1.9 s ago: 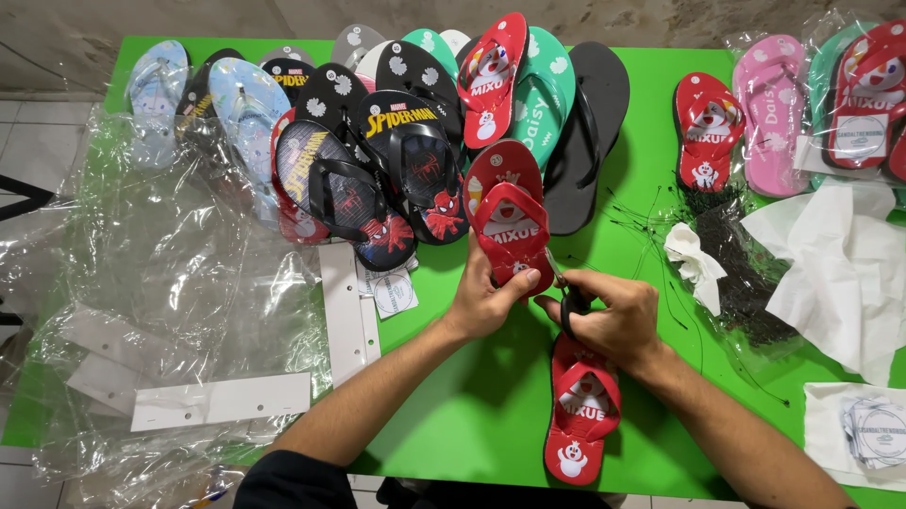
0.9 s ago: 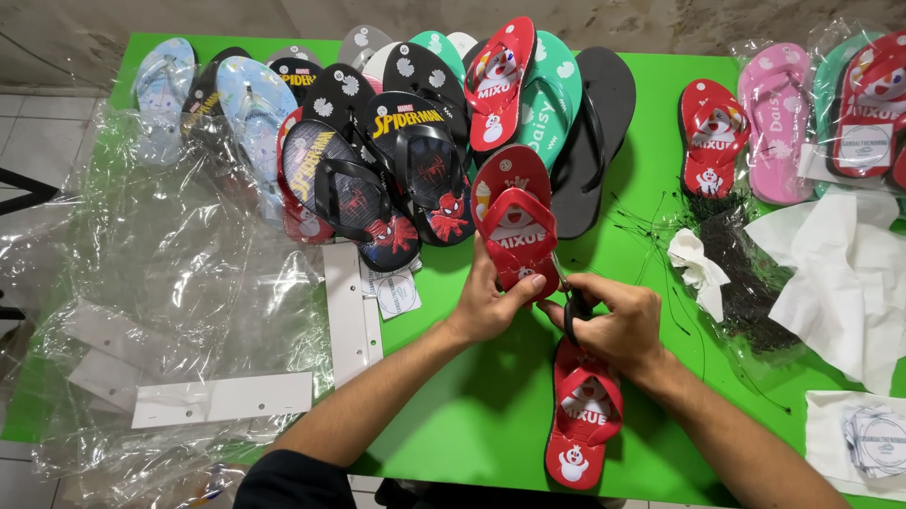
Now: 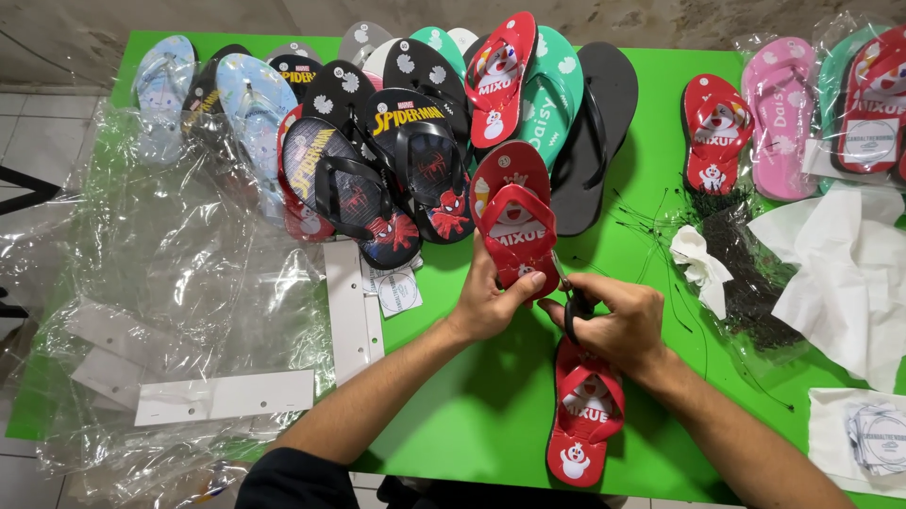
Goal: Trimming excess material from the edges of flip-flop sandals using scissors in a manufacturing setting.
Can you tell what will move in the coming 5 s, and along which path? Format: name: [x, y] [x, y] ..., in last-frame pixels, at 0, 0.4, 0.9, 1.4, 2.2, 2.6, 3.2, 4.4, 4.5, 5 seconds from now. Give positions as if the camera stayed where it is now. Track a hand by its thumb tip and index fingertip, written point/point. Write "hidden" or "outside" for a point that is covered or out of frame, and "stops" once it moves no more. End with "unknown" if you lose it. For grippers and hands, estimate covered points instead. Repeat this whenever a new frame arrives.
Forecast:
red Mixue flip-flop: [514, 219] [512, 219] [514, 218] [514, 221] [531, 236] [533, 239] [527, 237] [536, 239] [537, 238] [525, 231]
left hand: [542, 269]/[520, 233] [538, 273]/[518, 242] [540, 271]/[520, 239] [539, 271]/[520, 236] [517, 278]/[529, 233] [512, 278]/[527, 241] [505, 282]/[524, 251] [511, 280]/[529, 244] [512, 277]/[529, 241] [512, 279]/[516, 219]
right hand: [549, 303]/[564, 287] [558, 300]/[568, 285] [552, 302]/[564, 285] [556, 303]/[567, 285] [582, 295]/[570, 277] [572, 289]/[566, 277] [580, 282]/[570, 271] [580, 288]/[570, 276] [582, 287]/[570, 272] [581, 296]/[562, 280]

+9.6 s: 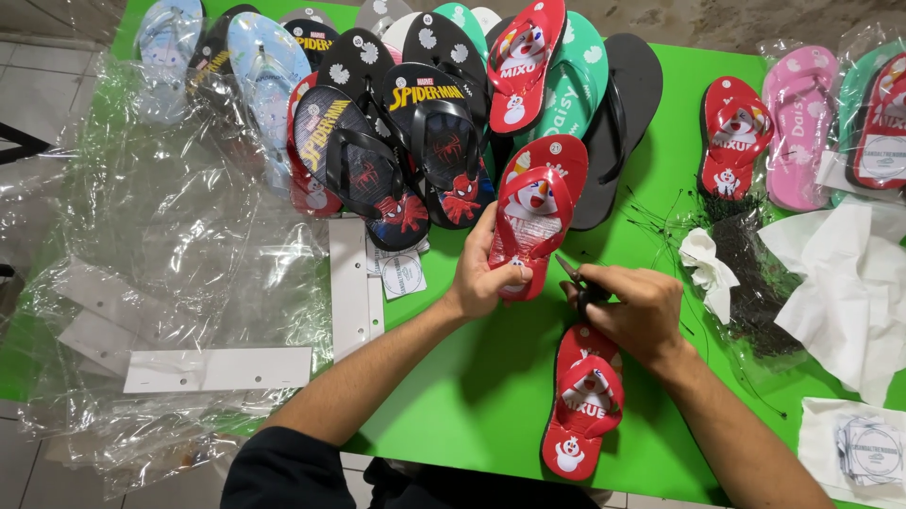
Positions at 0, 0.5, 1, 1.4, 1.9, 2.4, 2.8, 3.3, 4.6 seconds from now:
right hand: [583, 296]/[577, 272] [581, 300]/[578, 275] [587, 301]/[576, 280] [575, 292]/[576, 280] [570, 295]/[575, 278] [578, 296]/[579, 281] [564, 300]/[575, 284] stops

